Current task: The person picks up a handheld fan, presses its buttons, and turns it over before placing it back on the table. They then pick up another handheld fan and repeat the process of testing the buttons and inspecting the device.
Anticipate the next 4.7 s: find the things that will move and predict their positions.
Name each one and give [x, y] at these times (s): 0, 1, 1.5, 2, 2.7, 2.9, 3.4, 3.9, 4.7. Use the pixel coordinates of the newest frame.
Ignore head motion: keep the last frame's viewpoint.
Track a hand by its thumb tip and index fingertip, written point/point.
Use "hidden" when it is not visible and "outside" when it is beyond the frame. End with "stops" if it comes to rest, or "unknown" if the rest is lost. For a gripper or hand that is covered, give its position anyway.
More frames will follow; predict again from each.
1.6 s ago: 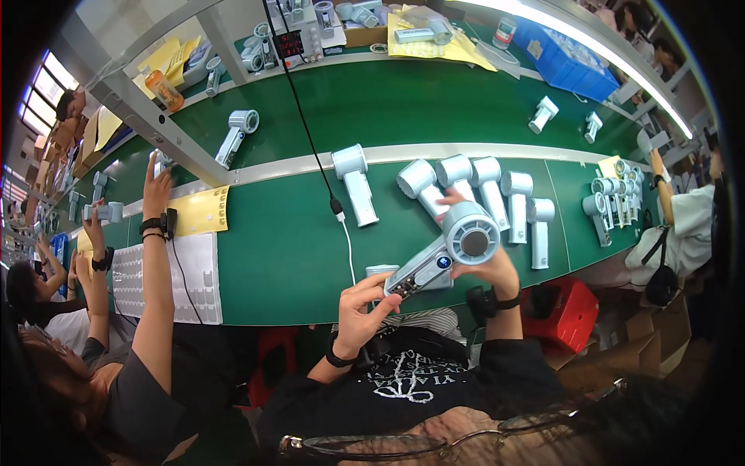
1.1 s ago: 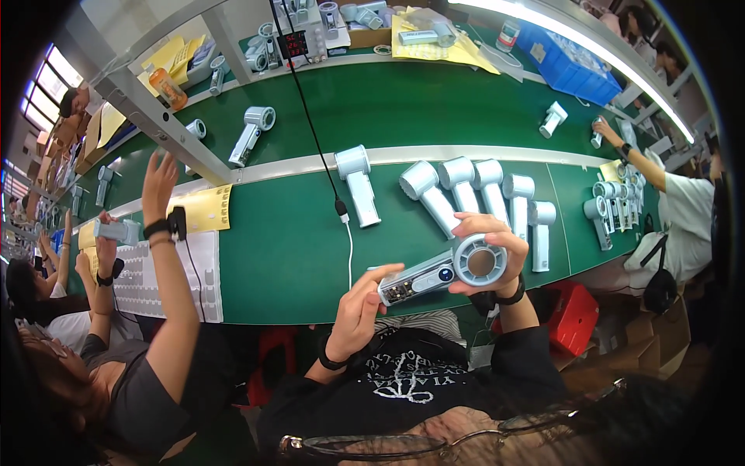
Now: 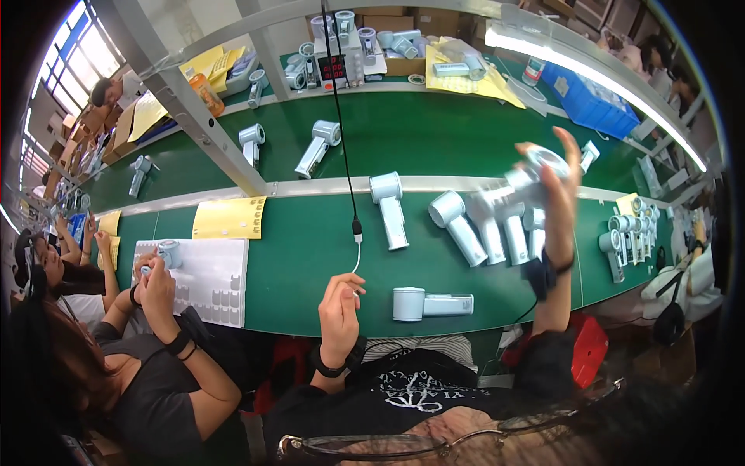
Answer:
light blue handheld fan: [521, 182] [497, 140] stops
light blue handheld fan: [318, 148] [356, 137] [474, 199] [493, 274] [484, 252] [484, 253] [490, 259] [484, 259] [469, 292]
white USB charging cable: [359, 254] [360, 265] [361, 259] [379, 269] [393, 270] [389, 270] [386, 265] stops
left hand: [347, 284]/[359, 292] [321, 296]/[338, 302] [371, 297]/[381, 297] [415, 308]/[420, 312] [445, 308]/[446, 316] [446, 306]/[448, 314] [438, 304]/[434, 312] [426, 304]/[425, 310] [407, 314]/[403, 325]
right hand: [545, 164]/[556, 131] [355, 128]/[376, 108] [497, 161]/[477, 154] [492, 255]/[490, 235] [479, 266]/[492, 221] [484, 264]/[493, 225] [479, 264]/[513, 233] [510, 281]/[505, 235] [463, 320]/[502, 260]

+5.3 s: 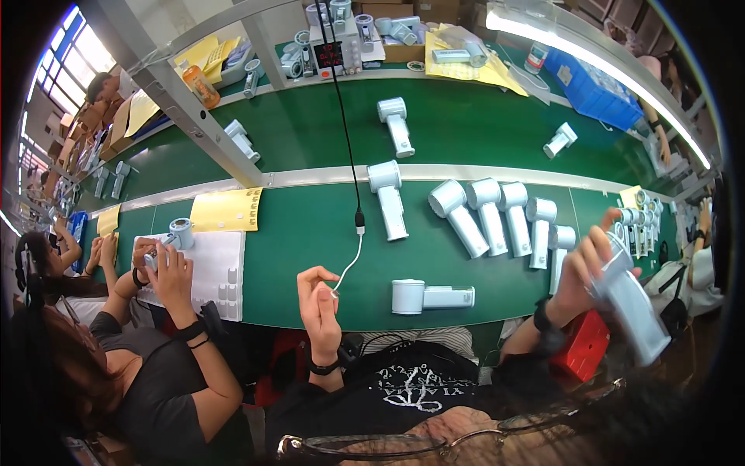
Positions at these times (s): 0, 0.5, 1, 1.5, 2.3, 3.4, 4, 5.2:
light blue handheld fan: [625, 297] [588, 286] [476, 132] [601, 159] stops
light blue handheld fan: [396, 126] [396, 126] [396, 126] [430, 105] [466, 235] [450, 243] [448, 265] [604, 274]
white USB charging cable: [355, 257] [352, 243] [351, 250] [353, 250] [387, 256] [379, 247] [377, 251] [355, 250]
left hand: [336, 289]/[348, 302] [345, 278]/[355, 286] [346, 286]/[357, 294] [355, 288]/[365, 296] [434, 296]/[434, 298] [403, 284]/[402, 286] [395, 301]/[392, 311] [339, 275]/[347, 288]
right hand: [575, 292]/[607, 237] [621, 272]/[640, 198] [468, 117]/[486, 106] [433, 136]/[443, 112] [468, 256]/[444, 216] [415, 282]/[436, 223] [445, 295]/[479, 212] [638, 315]/[649, 226]

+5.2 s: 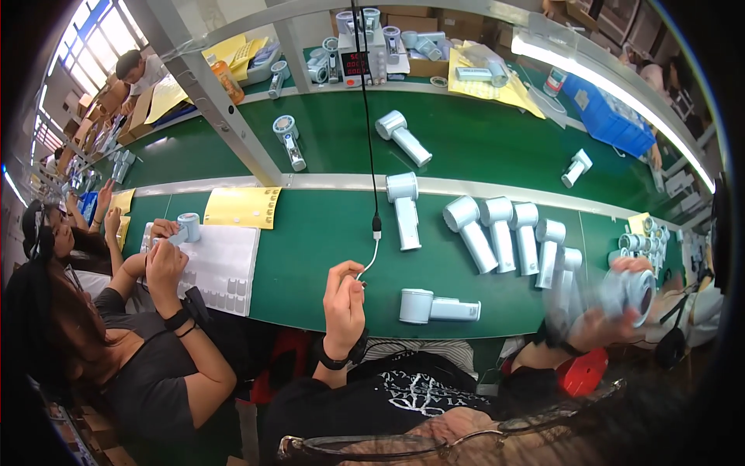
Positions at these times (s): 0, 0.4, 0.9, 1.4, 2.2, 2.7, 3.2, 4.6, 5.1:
light blue handheld fan: [611, 297] [573, 264] [501, 144] [604, 160] stops
light blue handheld fan: [403, 137] [403, 137] [403, 137] [441, 130] [495, 248] [477, 251] [476, 246] [473, 249] [473, 268]
white USB charging cable: [374, 256] [376, 252] [376, 255] [377, 255] [404, 264] [399, 263] [398, 262] [397, 258] [396, 255]
left hand: [356, 279]/[362, 293] [368, 283]/[376, 289] [364, 287]/[373, 292] [364, 293]/[374, 297] [444, 309]/[444, 306] [440, 299]/[440, 299] [434, 299]/[434, 300] [429, 304]/[425, 300] [417, 308]/[413, 311]
right hand: [641, 337]/[657, 251] [605, 245]/[613, 187] [493, 134]/[516, 125] [444, 155]/[450, 128] [477, 265]/[460, 231] [472, 259]/[452, 234] [463, 261]/[453, 233] [457, 281]/[455, 240] [463, 307]/[487, 245]

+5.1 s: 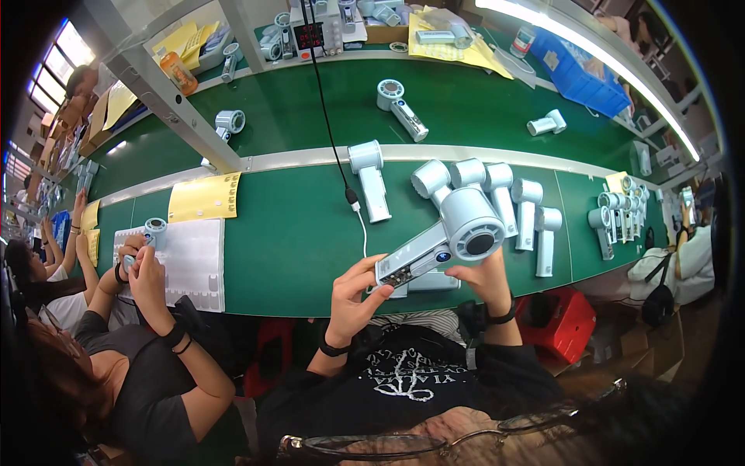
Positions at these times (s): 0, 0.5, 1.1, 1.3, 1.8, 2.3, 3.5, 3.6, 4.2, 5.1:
light blue handheld fan: [445, 241] [441, 261] [612, 275] [590, 262] [495, 139] [419, 114] [560, 132] stops
light blue handheld fan: [227, 127] [227, 127] [227, 127] [227, 127] [227, 127] [227, 127] [227, 127] [285, 112] [287, 111] [424, 272]
white USB charging cable: [363, 231] [364, 233] [359, 230] [357, 229] [355, 224] [355, 226] [279, 237] [282, 231] [281, 229] [344, 238]
left hand: [392, 284]/[388, 287] [382, 280]/[387, 279] [332, 266]/[344, 280] [337, 263]/[343, 278] [344, 258]/[352, 267] [340, 259]/[346, 270] [243, 280]/[261, 277] [252, 273]/[268, 271] [281, 263]/[293, 263] [383, 277]/[386, 273]
right hand: [440, 278]/[459, 211] [446, 283]/[468, 224] [611, 267]/[600, 212] [617, 275]/[647, 223] [513, 133]/[522, 106] [426, 112]/[444, 90] [359, 138]/[352, 108] [334, 126]/[322, 99] [368, 128]/[353, 102] [436, 270]/[415, 236]

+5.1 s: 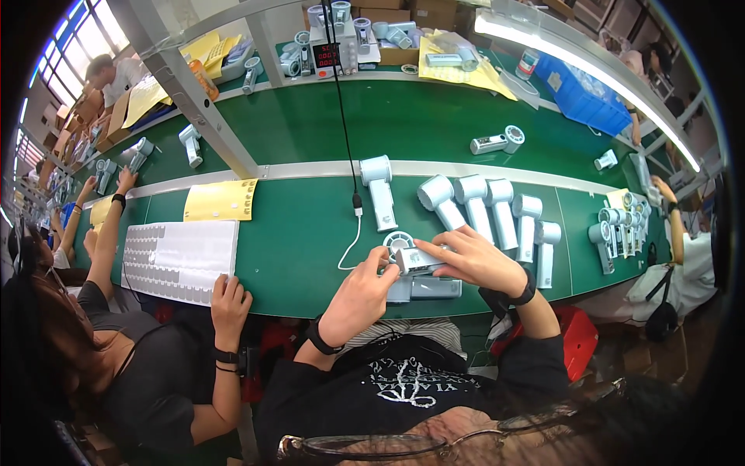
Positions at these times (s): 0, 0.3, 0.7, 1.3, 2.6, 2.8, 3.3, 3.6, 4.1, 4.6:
light blue handheld fan: [424, 259] [420, 255] [435, 256] [448, 244] [584, 245] [557, 208] [447, 124] stops
light blue handheld fan: [380, 191] [380, 191] [380, 191] [380, 191] [380, 191] [380, 191] [380, 191] [380, 191] [372, 172] [430, 208]
white USB charging cable: [353, 241] [354, 241] [361, 236] [371, 245] [333, 227] [336, 227] [333, 232] [330, 235] [331, 235] [354, 245]
left hand: [388, 280]/[391, 276] [384, 279]/[386, 275] [383, 275]/[375, 279] [359, 277]/[371, 281] [325, 259]/[333, 273] [324, 259]/[332, 262] [320, 267]/[328, 270] [312, 266]/[322, 269] [320, 274]/[331, 277] [393, 279]/[398, 284]
right hand: [438, 276]/[419, 242] [428, 274]/[408, 241] [436, 267]/[417, 215] [438, 290]/[455, 233] [613, 284]/[629, 231] [570, 222]/[599, 169] [451, 112]/[467, 114] [401, 160]/[425, 162] [381, 190]/[389, 167] [431, 239]/[416, 203]

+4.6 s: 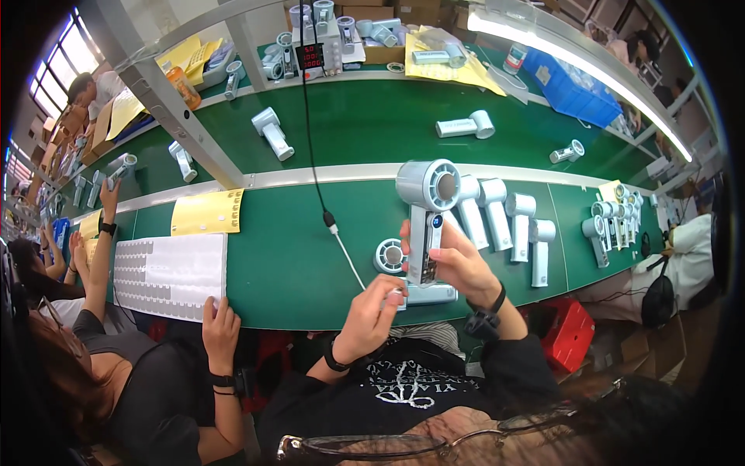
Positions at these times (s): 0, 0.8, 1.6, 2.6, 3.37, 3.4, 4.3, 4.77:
light blue handheld fan: [426, 218] [434, 222] [431, 235] [578, 275] [453, 124] [453, 124] [476, 129] [476, 129]
light blue handheld fan: [272, 133] [272, 133] [272, 133] [272, 133] [272, 133] [272, 133] [409, 144] [445, 221]
white USB charging cable: [348, 257] [365, 245] [365, 241] [340, 246] [345, 237] [344, 237] [338, 246] [369, 258]
left hand: [391, 291]/[395, 295] [408, 277]/[406, 280] [388, 288]/[390, 297] [332, 285]/[339, 300] [339, 272]/[342, 282] [337, 272]/[340, 282] [337, 281]/[346, 289] [414, 294]/[414, 296]
right hand: [429, 250]/[411, 212] [426, 241]/[419, 216] [413, 285]/[426, 224] [626, 269]/[623, 217] [455, 112]/[481, 93] [451, 111]/[476, 92] [412, 183]/[410, 156] [445, 242]/[422, 214]

